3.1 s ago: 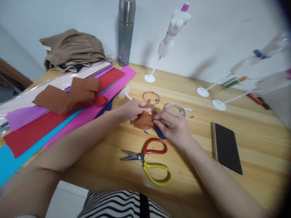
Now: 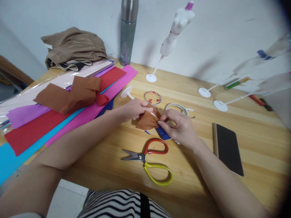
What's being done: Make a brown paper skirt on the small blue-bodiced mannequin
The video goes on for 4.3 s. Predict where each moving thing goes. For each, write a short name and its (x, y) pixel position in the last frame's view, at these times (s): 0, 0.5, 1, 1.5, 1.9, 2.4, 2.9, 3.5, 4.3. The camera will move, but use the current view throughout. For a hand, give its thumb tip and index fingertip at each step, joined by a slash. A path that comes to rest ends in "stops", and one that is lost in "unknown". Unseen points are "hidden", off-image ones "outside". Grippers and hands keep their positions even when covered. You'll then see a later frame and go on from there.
right hand: (159, 119)/(161, 124) (158, 119)/(163, 124) (162, 117)/(167, 121) (158, 120)/(165, 124) (159, 121)/(161, 122) (159, 120)/(161, 123) (161, 119)/(162, 124) (162, 122)/(160, 123) (160, 120)/(163, 125)

